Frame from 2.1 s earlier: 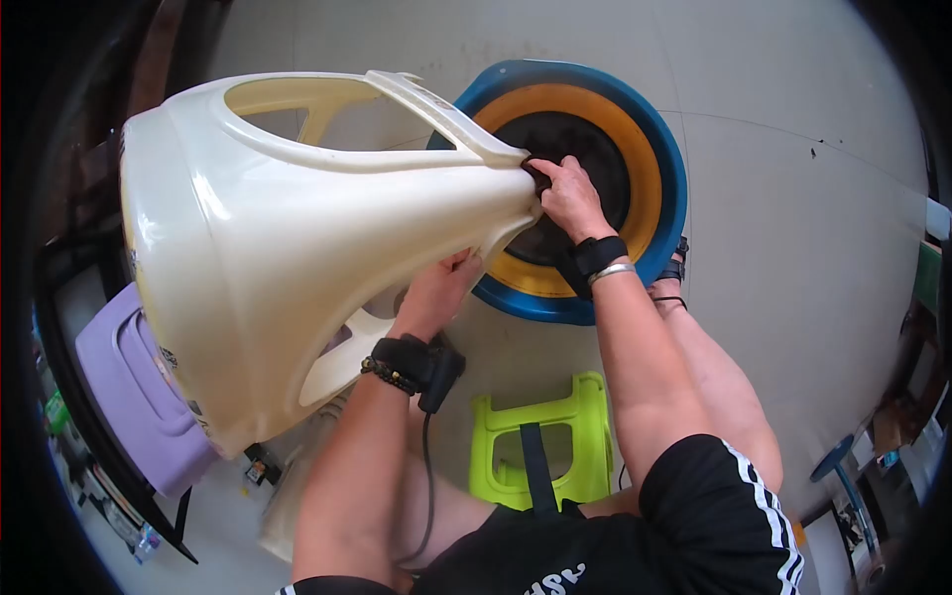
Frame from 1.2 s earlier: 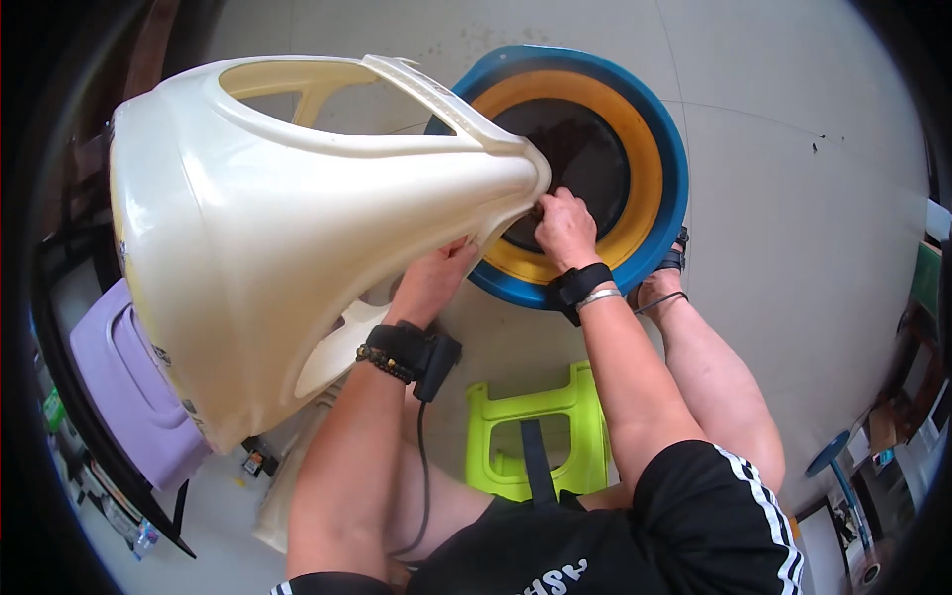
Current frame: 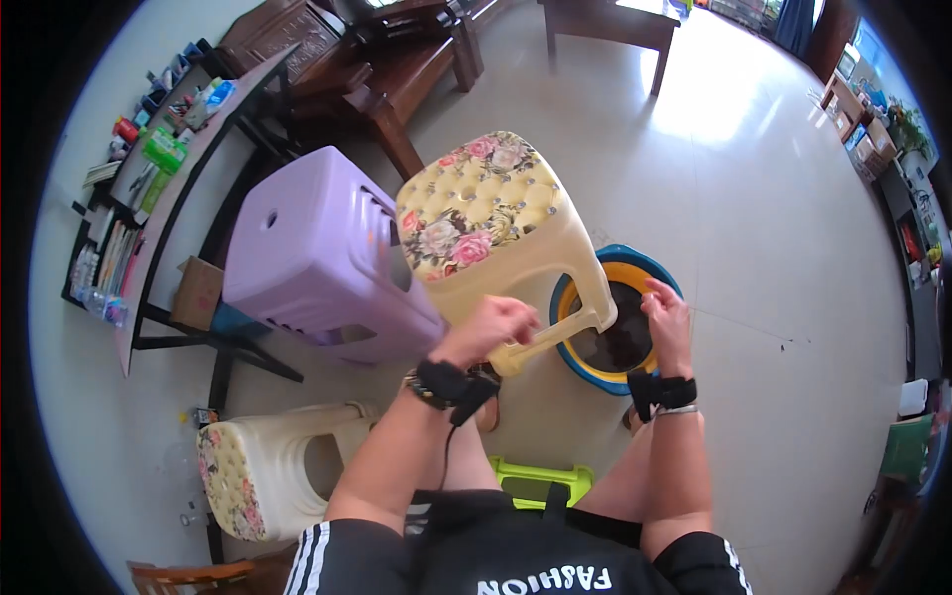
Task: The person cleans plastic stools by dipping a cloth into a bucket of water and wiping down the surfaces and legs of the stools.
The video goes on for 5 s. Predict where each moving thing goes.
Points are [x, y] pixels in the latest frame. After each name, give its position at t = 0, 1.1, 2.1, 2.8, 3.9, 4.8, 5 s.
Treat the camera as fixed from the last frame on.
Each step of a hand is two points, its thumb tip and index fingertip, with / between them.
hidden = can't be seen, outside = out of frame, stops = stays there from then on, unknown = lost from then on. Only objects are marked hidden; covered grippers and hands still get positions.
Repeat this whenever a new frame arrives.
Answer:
cream plastic stool with floral seat: [503, 250] [551, 243] [552, 239] hidden hidden hidden hidden
left hand: [531, 314]/[538, 325] [459, 216]/[477, 209] [463, 213]/[481, 214] unknown
right hand: [648, 293]/[647, 284] [712, 304]/[705, 299] [705, 327]/[699, 323] [630, 327]/[624, 322] [634, 315]/[631, 318] [623, 312]/[623, 318] [628, 302]/[628, 303]

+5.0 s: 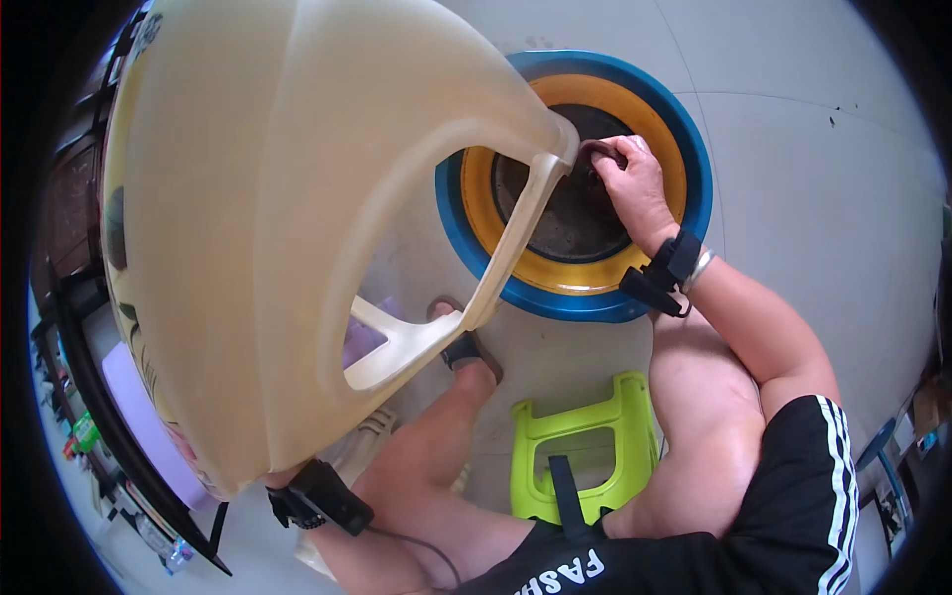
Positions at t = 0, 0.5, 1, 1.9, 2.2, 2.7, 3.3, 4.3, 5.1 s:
dark brown cloth: [595, 158] [529, 214] [546, 191] [497, 279] [570, 192] [507, 291] [498, 262] [540, 244] [562, 234]
right hand: [592, 153]/[593, 152] [540, 229]/[535, 218] [561, 197]/[554, 185] [520, 289]/[501, 281] [567, 192]/[564, 185] [507, 284]/[506, 278] [513, 302]/[497, 289] [536, 247]/[531, 237] [563, 221]/[556, 221]

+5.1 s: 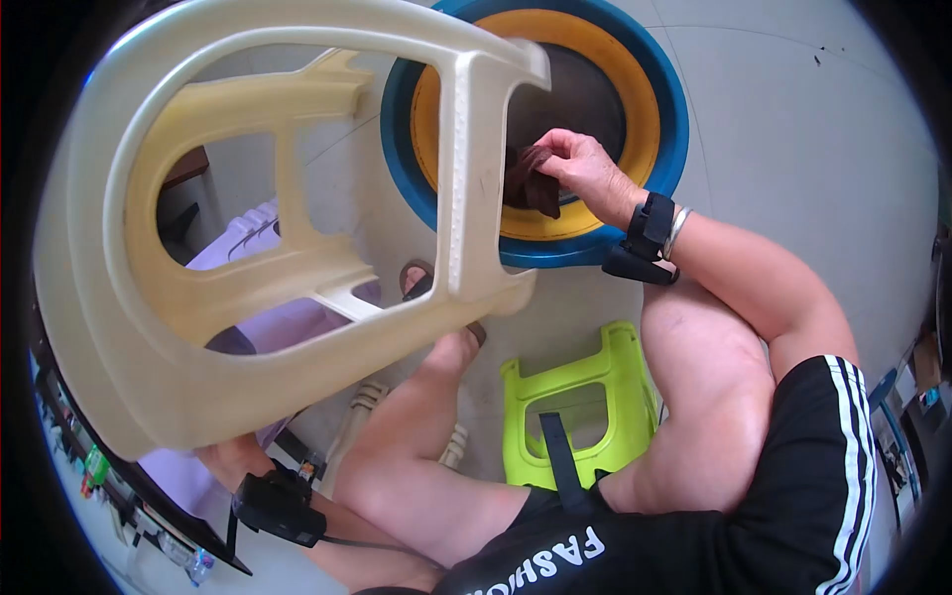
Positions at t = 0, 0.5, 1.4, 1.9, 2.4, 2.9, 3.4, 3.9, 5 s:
cream plastic stool with floral seat: hidden [266, 205] [299, 182] [184, 111] [256, 143] [260, 140] [262, 111] [265, 103] [307, 84]
dark brown cloth: [534, 178] [554, 216] [545, 126] [532, 49] [572, 97] [553, 95] [585, 91] [570, 95] [559, 133]
right hand: [533, 164]/[526, 165] [556, 196]/[539, 212] [556, 143]/[520, 155] [528, 92]/[511, 77] [585, 121]/[574, 109] [550, 121]/[546, 115] [591, 107]/[585, 91] [575, 125]/[560, 105] [554, 146]/[537, 136]

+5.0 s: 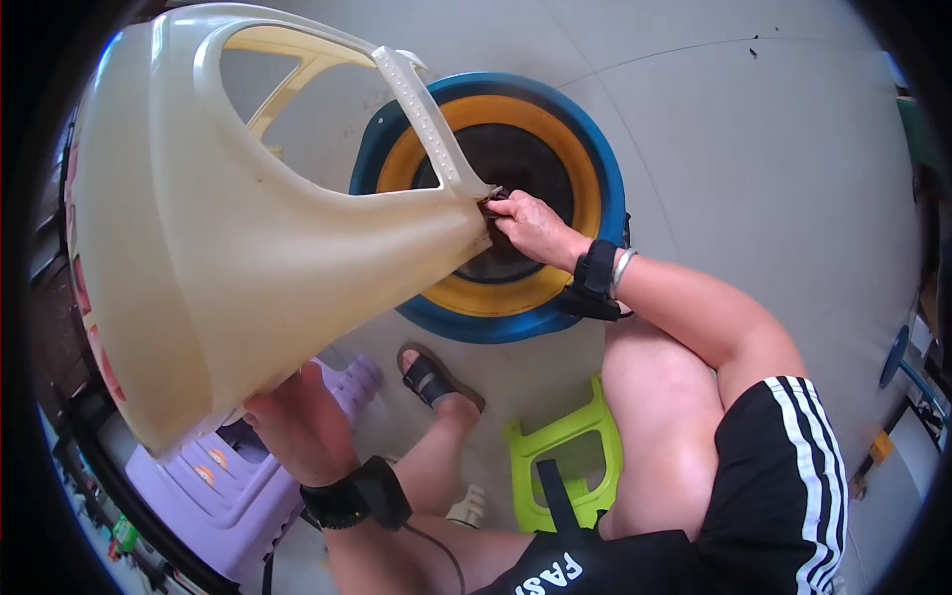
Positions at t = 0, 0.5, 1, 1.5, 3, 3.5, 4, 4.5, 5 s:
cream plastic stool with floral seat: [268, 223] [252, 227] [261, 234] [252, 236] [242, 272] [260, 270] [271, 228] [218, 232] [199, 228]
dark brown cloth: [495, 208] [471, 214] [512, 197] [524, 184] hidden hidden hidden [524, 187] [420, 127]
left hand: [247, 416]/[232, 354] [236, 409]/[229, 345] [243, 405]/[228, 348] [223, 388]/[216, 336] [288, 361]/[297, 326] [189, 443]/[184, 418] [219, 366]/[231, 359] [212, 323]/[187, 324] [236, 300]/[185, 290]
right hand: [493, 222]/[478, 215] [474, 226]/[452, 200] [528, 215]/[520, 207] [543, 211]/[539, 206] [559, 243]/[531, 227] [557, 221]/[538, 216] [554, 229]/[551, 225] [516, 196]/[523, 191] [413, 137]/[409, 119]

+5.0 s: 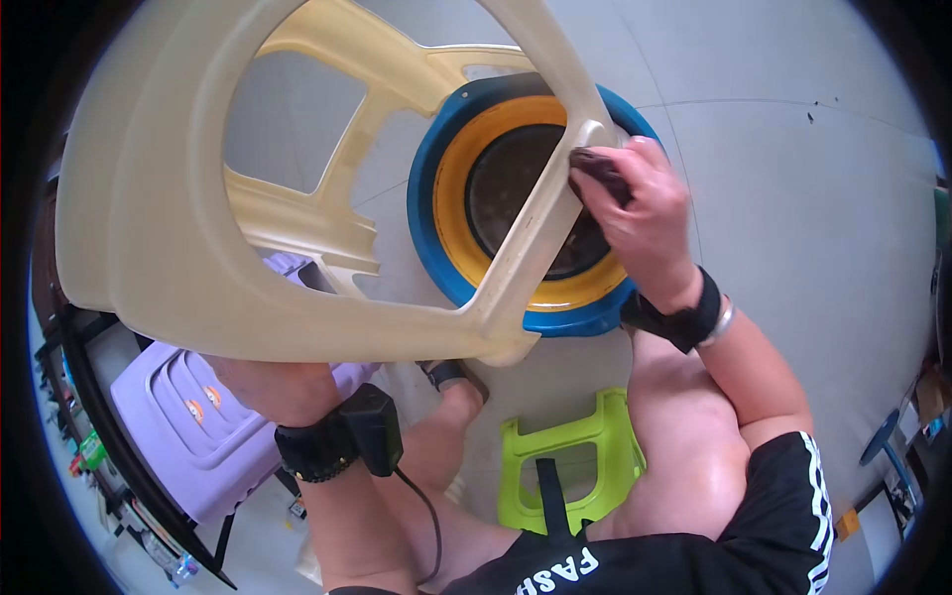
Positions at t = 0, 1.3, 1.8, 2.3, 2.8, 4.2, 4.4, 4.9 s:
cream plastic stool with floral seat: [297, 186] [292, 228] [282, 241] [288, 242] [300, 196] [314, 203] [306, 204] [298, 199]
dark brown cloth: [599, 174] [533, 216] [500, 263] [507, 320] [589, 225] [584, 142] [569, 154] [577, 228]
left hand: [332, 289]/[265, 264] [312, 311]/[276, 306] [313, 314]/[274, 297] [304, 322]/[261, 305] [199, 352]/[210, 342] [246, 361]/[245, 369] [232, 373]/[243, 375] [252, 360]/[243, 360]
right hand: [587, 179]/[594, 161] [534, 232]/[531, 220] [508, 296]/[496, 282] [526, 360]/[521, 351] [595, 244]/[596, 236] [583, 164]/[576, 161] [580, 171]/[568, 165] [590, 258]/[577, 256]

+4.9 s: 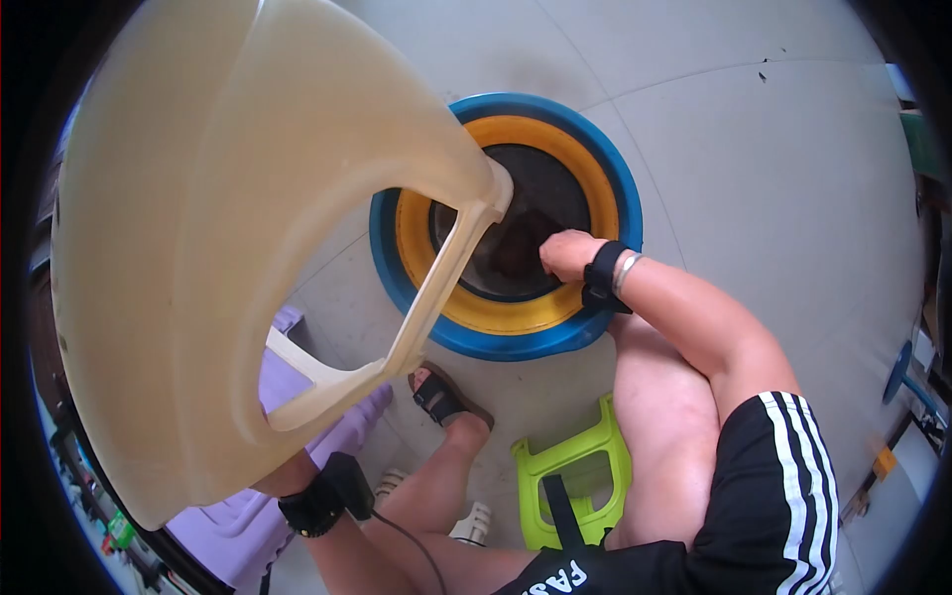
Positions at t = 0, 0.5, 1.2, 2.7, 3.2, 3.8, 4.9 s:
cream plastic stool with floral seat: [260, 253] [203, 240] [236, 261] [181, 251] [181, 276] stops
purple plastic stool: [253, 498] [253, 498] [253, 498] [253, 498] [174, 513] [213, 535] [186, 565]
left hand: [246, 399]/[239, 400] [224, 393]/[207, 386] [157, 480]/[202, 475] [190, 323]/[195, 302] [275, 418]/[272, 415] [312, 488]/[309, 482] [223, 529]/[190, 522]
right hand: [557, 264]/[545, 265] outside [587, 98]/[480, 47] [245, 257]/[245, 231] [233, 329]/[234, 302] [268, 300]/[275, 272] [254, 325]/[254, 303]

